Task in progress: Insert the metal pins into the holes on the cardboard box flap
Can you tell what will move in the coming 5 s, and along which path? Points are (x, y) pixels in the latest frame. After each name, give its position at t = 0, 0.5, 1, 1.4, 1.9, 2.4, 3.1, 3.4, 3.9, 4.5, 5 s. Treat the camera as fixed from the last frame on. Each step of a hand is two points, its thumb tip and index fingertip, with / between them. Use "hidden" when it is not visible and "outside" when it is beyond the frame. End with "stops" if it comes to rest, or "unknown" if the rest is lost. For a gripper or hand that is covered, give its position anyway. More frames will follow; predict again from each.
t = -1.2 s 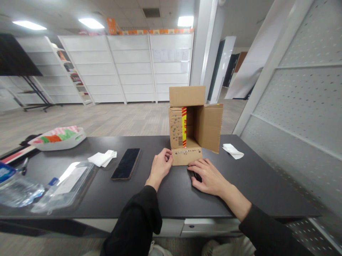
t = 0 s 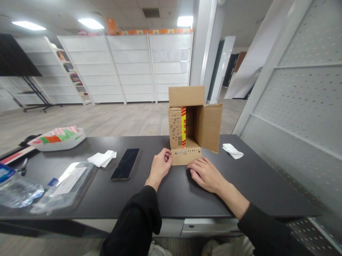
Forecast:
thin metal pin: hidden hidden (187, 162) (188, 161) (186, 152) stops
right hand: (191, 170)/(188, 171) (191, 163)/(189, 164) (191, 165)/(187, 164) (191, 163)/(189, 165) (191, 154)/(189, 154) (191, 155)/(188, 155) (189, 155)/(186, 155) (191, 153)/(188, 153) stops

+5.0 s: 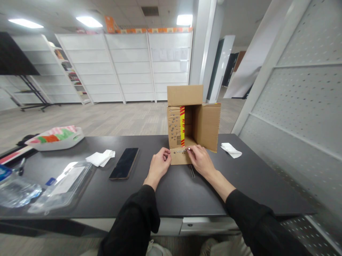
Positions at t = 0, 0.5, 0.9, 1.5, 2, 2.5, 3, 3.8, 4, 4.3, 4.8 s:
right hand: (188, 151)/(186, 151) (188, 151)/(186, 152) (188, 151)/(186, 152) (188, 151)/(184, 149) (187, 151)/(186, 151) (187, 151)/(187, 152) (188, 151)/(187, 151) (189, 153)/(186, 153) (189, 155)/(185, 154) (186, 166)/(185, 164) (187, 180)/(183, 171)

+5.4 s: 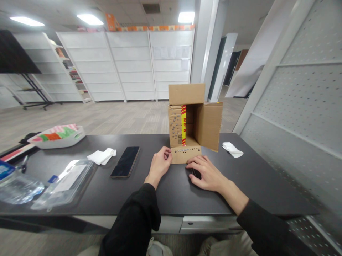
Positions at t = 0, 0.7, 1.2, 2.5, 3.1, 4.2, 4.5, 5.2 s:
thin metal pin: hidden hidden hidden (188, 160) (189, 154) (187, 151) stops
right hand: (191, 176)/(187, 170) (195, 176)/(188, 170) (192, 173)/(188, 169) (192, 163)/(188, 162) (194, 157)/(190, 155) (190, 154)/(188, 153) (192, 151)/(189, 150) (191, 151)/(187, 150)

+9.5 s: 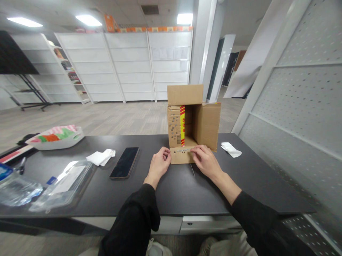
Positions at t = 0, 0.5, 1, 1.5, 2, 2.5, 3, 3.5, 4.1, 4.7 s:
thin metal pin: (193, 170) (193, 170) (192, 166) (191, 163) (190, 159) (190, 147) (189, 148) stops
right hand: (194, 153)/(190, 152) (197, 170)/(190, 169) (196, 172)/(191, 175) (195, 172)/(191, 174) (193, 161)/(193, 162) (195, 146)/(195, 145) (195, 147)/(195, 146) (194, 149)/(193, 148) (193, 150)/(191, 151) (194, 151)/(190, 151)

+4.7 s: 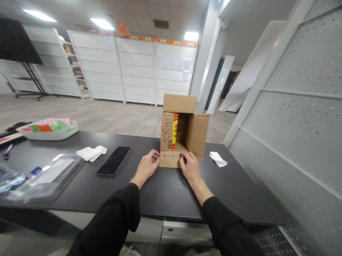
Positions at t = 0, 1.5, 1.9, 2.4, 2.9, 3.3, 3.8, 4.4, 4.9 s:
thin metal pin: (177, 154) hidden hidden hidden hidden hidden hidden (165, 159) (160, 175)
right hand: (183, 157)/(179, 157) (172, 157)/(170, 154) (169, 157)/(167, 154) (168, 157)/(167, 155) (168, 157)/(167, 156) (168, 157)/(168, 156) (168, 156)/(167, 156) (166, 158)/(163, 157) (164, 175)/(162, 176)

